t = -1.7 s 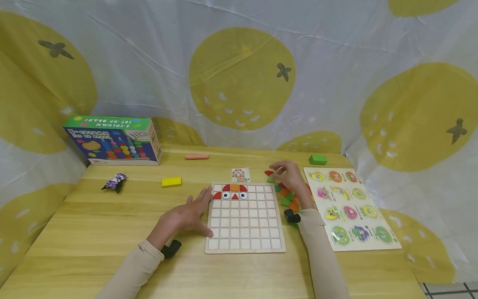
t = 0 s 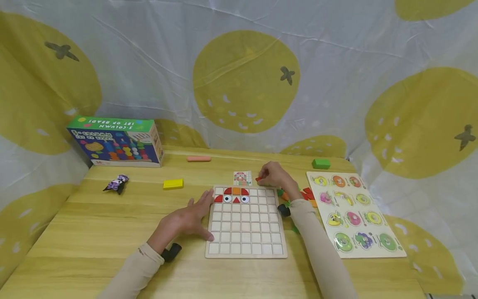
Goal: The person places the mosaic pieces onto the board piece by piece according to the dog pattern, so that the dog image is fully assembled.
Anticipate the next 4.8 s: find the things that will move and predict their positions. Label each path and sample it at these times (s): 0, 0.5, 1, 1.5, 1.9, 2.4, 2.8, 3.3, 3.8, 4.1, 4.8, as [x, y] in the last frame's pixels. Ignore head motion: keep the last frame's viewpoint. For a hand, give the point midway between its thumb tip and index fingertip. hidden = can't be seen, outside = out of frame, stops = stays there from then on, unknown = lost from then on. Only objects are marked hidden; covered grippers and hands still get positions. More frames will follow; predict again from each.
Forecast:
red quarter-circle mosaic piece: [258, 179] [263, 185] [256, 196] stops
green square mosaic piece: [272, 184] [272, 184] [272, 184] [272, 184] [272, 184] [272, 184] [272, 184] [273, 183] [274, 182] [274, 181] [222, 204]
right hand: [254, 182] [257, 184] [252, 195] [248, 199] [248, 199] [273, 185] [274, 183] [270, 185] [272, 184] [271, 181] [219, 202]

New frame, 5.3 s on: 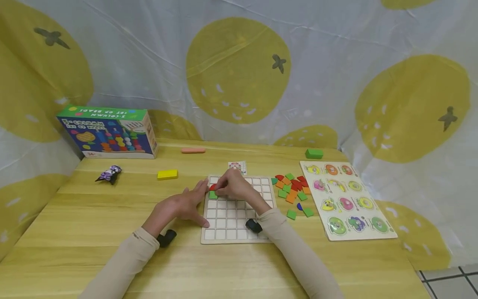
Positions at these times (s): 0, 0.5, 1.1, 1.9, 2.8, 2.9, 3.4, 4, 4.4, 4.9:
red quarter-circle mosaic piece: [280, 177] [280, 177] [280, 177] [280, 177] [280, 177] [280, 176] [278, 175] [266, 178] [250, 185] [229, 191]
right hand: [210, 193] [210, 195] [247, 175] [278, 177] [277, 179] [277, 179] [275, 177] [264, 181] [248, 189] [222, 188]

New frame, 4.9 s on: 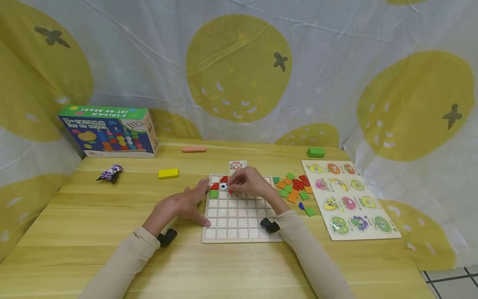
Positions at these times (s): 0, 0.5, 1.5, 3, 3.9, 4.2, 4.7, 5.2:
red quarter-circle mosaic piece: [297, 182] [297, 182] [297, 182] [296, 182] [242, 194] stops
right hand: [223, 187] [218, 193] [228, 180] [292, 181] [238, 191] [237, 193] [237, 193] [271, 174]

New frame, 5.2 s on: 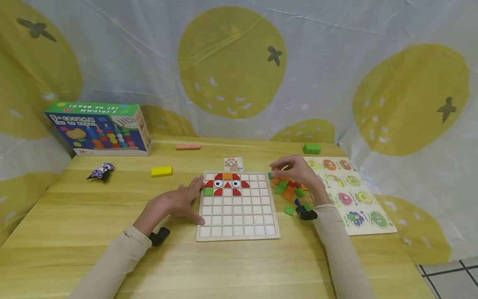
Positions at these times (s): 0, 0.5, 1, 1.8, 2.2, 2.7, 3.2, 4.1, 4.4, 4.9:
green square mosaic piece: [286, 173] [286, 173] [285, 175] [249, 186] [245, 191] stops
right hand: [266, 171] [284, 173] [282, 176] [248, 182] [242, 188] [242, 188] [241, 193] [280, 177] [285, 181] [289, 183]

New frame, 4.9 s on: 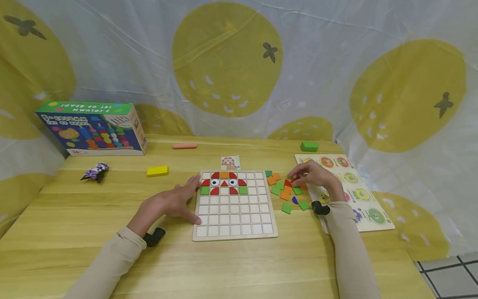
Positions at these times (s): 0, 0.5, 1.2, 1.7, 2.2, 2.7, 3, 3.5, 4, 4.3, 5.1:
red quarter-circle mosaic piece: [288, 184] [288, 183] [288, 179] [282, 178] [251, 180] [215, 195] [205, 200] stops
right hand: [287, 182] [284, 184] [284, 182] [279, 177] [246, 180] [211, 194] [201, 197] [200, 200] [199, 202] [199, 202] [193, 201]

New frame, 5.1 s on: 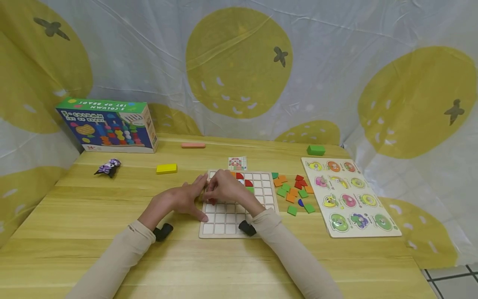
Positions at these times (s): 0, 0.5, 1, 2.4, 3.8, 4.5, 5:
right hand: [201, 198] [204, 202] [206, 201] [210, 205] [206, 199] [205, 196] [204, 195]

